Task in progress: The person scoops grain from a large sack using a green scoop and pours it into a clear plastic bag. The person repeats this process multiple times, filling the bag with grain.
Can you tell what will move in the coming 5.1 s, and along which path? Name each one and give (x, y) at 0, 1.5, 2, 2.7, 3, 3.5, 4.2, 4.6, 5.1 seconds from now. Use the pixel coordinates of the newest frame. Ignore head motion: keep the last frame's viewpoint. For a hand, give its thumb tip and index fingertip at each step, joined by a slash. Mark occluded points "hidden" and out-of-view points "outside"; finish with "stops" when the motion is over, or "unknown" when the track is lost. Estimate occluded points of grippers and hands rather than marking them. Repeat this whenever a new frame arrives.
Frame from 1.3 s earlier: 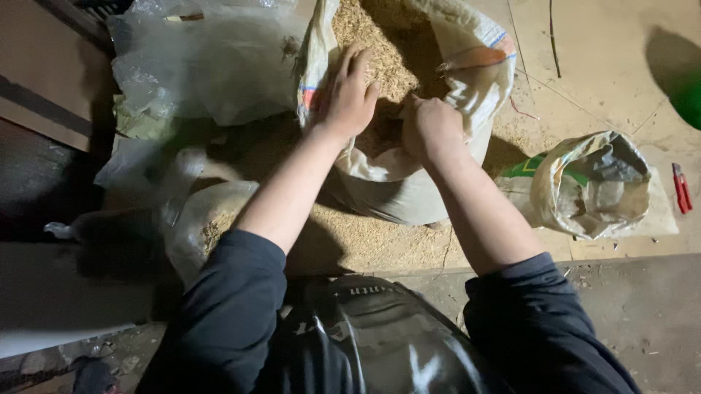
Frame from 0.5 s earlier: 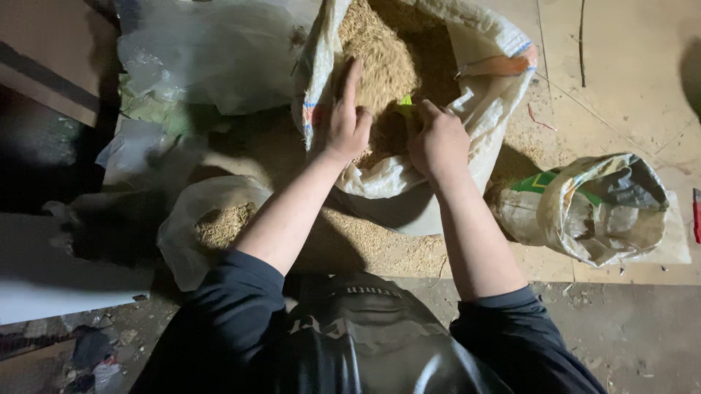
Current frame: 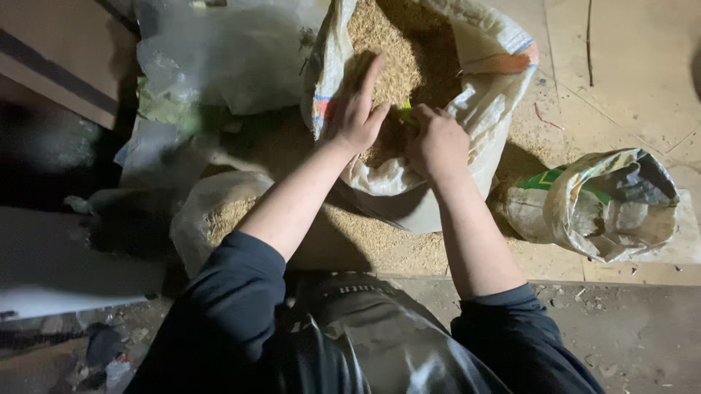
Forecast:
green plastic scoop: (404, 104) (313, 178) (246, 237) (278, 202) (257, 232) (350, 165) (381, 178) (390, 118) (391, 88)
left hand: (388, 102)/(376, 54) (219, 168)/(248, 138) (182, 231)/(216, 213) (203, 227)/(231, 214) (191, 225)/(201, 199) (309, 169)/(312, 172) (303, 145)/(297, 141) (365, 103)/(360, 67) (348, 127)/(331, 86)
right hand: (416, 129)/(411, 112) (326, 199)/(328, 192) (262, 250)/(265, 244) (297, 216)/(302, 212) (279, 254)/(284, 244) (367, 208)/(370, 191) (405, 182)/(406, 184) (414, 132)/(417, 126) (413, 117)/(410, 100)

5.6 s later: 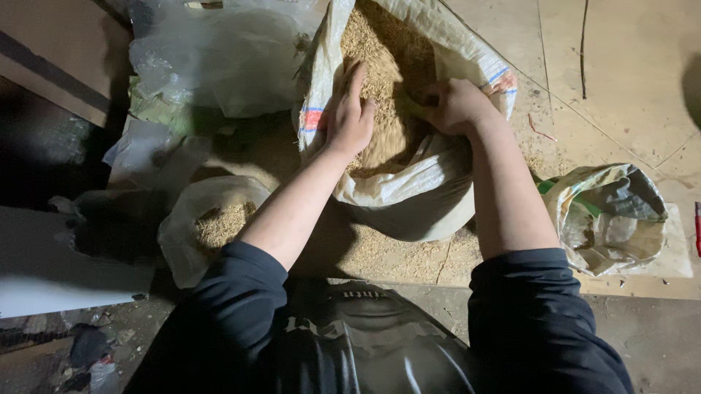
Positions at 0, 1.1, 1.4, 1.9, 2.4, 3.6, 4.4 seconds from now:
green plastic scoop: (407, 103) (414, 96) (341, 135) (323, 161) (305, 185) (434, 107) (430, 109)
left hand: (369, 99)/(362, 61) (347, 76)/(360, 57) (281, 113)/(286, 111) (177, 266)/(195, 261) (202, 308)/(216, 305) (396, 121)/(396, 74) (402, 84)/(413, 48)
right hand: (411, 109)/(424, 93) (447, 109)/(443, 110) (364, 148)/(376, 145) (262, 224)/(272, 218) (333, 215)/(342, 210) (446, 118)/(443, 110) (441, 124)/(440, 110)

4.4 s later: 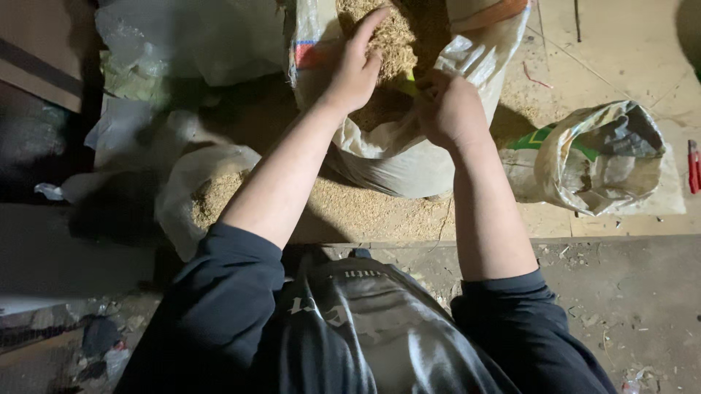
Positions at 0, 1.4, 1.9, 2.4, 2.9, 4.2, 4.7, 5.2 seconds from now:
green plastic scoop: (407, 79) (222, 181) (228, 167) (345, 117) (369, 67) outside outside (395, 22)
left hand: (379, 51)/(387, 8) (188, 182)/(178, 161) (200, 168)/(193, 146) (287, 87)/(283, 49) (363, 23)/outside (366, 19)/outside (366, 20)/outside (356, 6)/outside
right hand: (420, 95)/(419, 79) (240, 192)/(244, 185) (257, 190)/(255, 183) (371, 139)/(368, 126) (389, 85)/(393, 77) outside (404, 33)/(408, 28) (404, 31)/(403, 21)

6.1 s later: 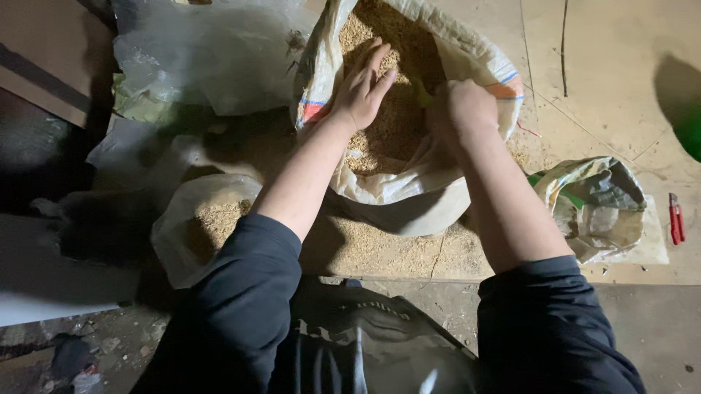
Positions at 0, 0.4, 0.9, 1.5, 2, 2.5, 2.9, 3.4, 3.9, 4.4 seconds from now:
green plastic scoop: (422, 92) (417, 98) (410, 106) (336, 171) (251, 245) (250, 245) (360, 193) (424, 148) (422, 113) (470, 58)
left hand: (391, 71)/(385, 43) (379, 50)/(388, 30) (358, 69)/(372, 43) (226, 194)/(250, 160) (174, 260)/(194, 234) (183, 262)/(202, 235) (246, 212)/(267, 188) (424, 103)/(422, 70) (396, 111)/(392, 77) (412, 103)/(392, 70)
right hand: (439, 104)/(446, 109) (405, 97)/(419, 102) (433, 114)/(434, 105) (349, 185)/(364, 181) (268, 256)/(280, 250) (285, 271)/(275, 273) (382, 231)/(385, 213) (449, 156)/(452, 160) (455, 113)/(457, 117) (495, 81)/(486, 59)

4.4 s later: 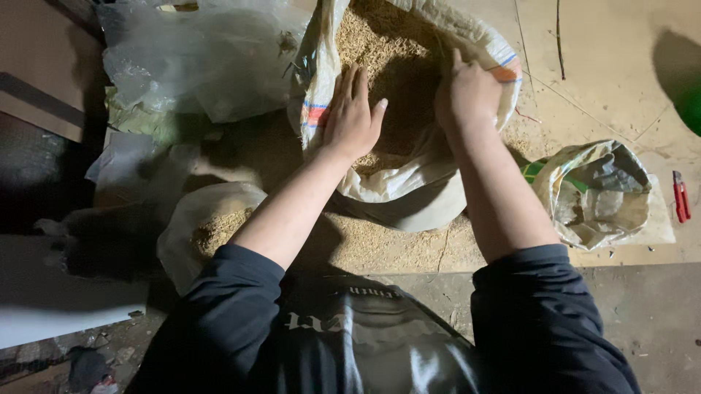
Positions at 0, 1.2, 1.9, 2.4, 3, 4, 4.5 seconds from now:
green plastic scoop: (442, 49) (406, 82) (408, 79) (342, 124) (245, 223) (250, 211) (347, 148)
left hand: (382, 102)/(359, 67) (363, 88)/(352, 54) (288, 112)/(298, 77) (216, 165)/(235, 136) (179, 241)/(202, 219) (201, 226)/(220, 213) (254, 169)/(271, 153)
right hand: (469, 73)/(460, 49) (418, 89)/(437, 81) (426, 91)/(436, 92) (362, 138)/(376, 136) (253, 230)/(275, 226) (276, 223)/(276, 208) (376, 184)/(374, 164)

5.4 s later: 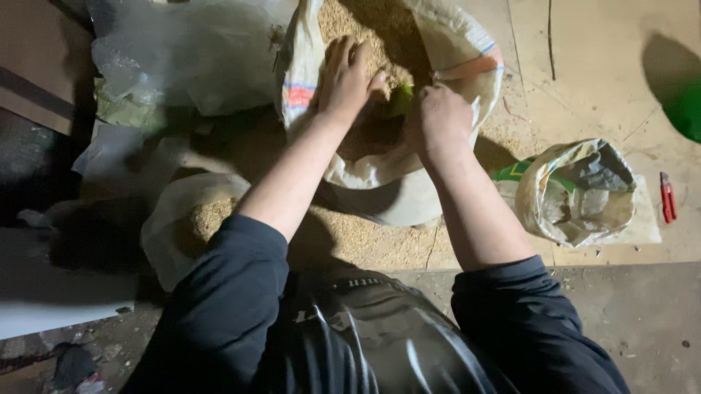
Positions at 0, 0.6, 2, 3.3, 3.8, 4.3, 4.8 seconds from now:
green plastic scoop: (402, 96) outside (380, 75) (304, 145) (226, 222) (232, 208) (352, 156)
left hand: (379, 73)/(364, 41) (370, 99)/(358, 53) (354, 75)/(340, 36) (231, 152)/(237, 123) (184, 237)/(190, 218) (192, 236)/(199, 216) (236, 192)/(244, 167)
right hand: (426, 101)/(428, 102) (407, 24)/outside (392, 91)/(399, 73) (323, 154)/(332, 145) (243, 225)/(252, 216) (269, 227)/(253, 209) (371, 198)/(370, 175)

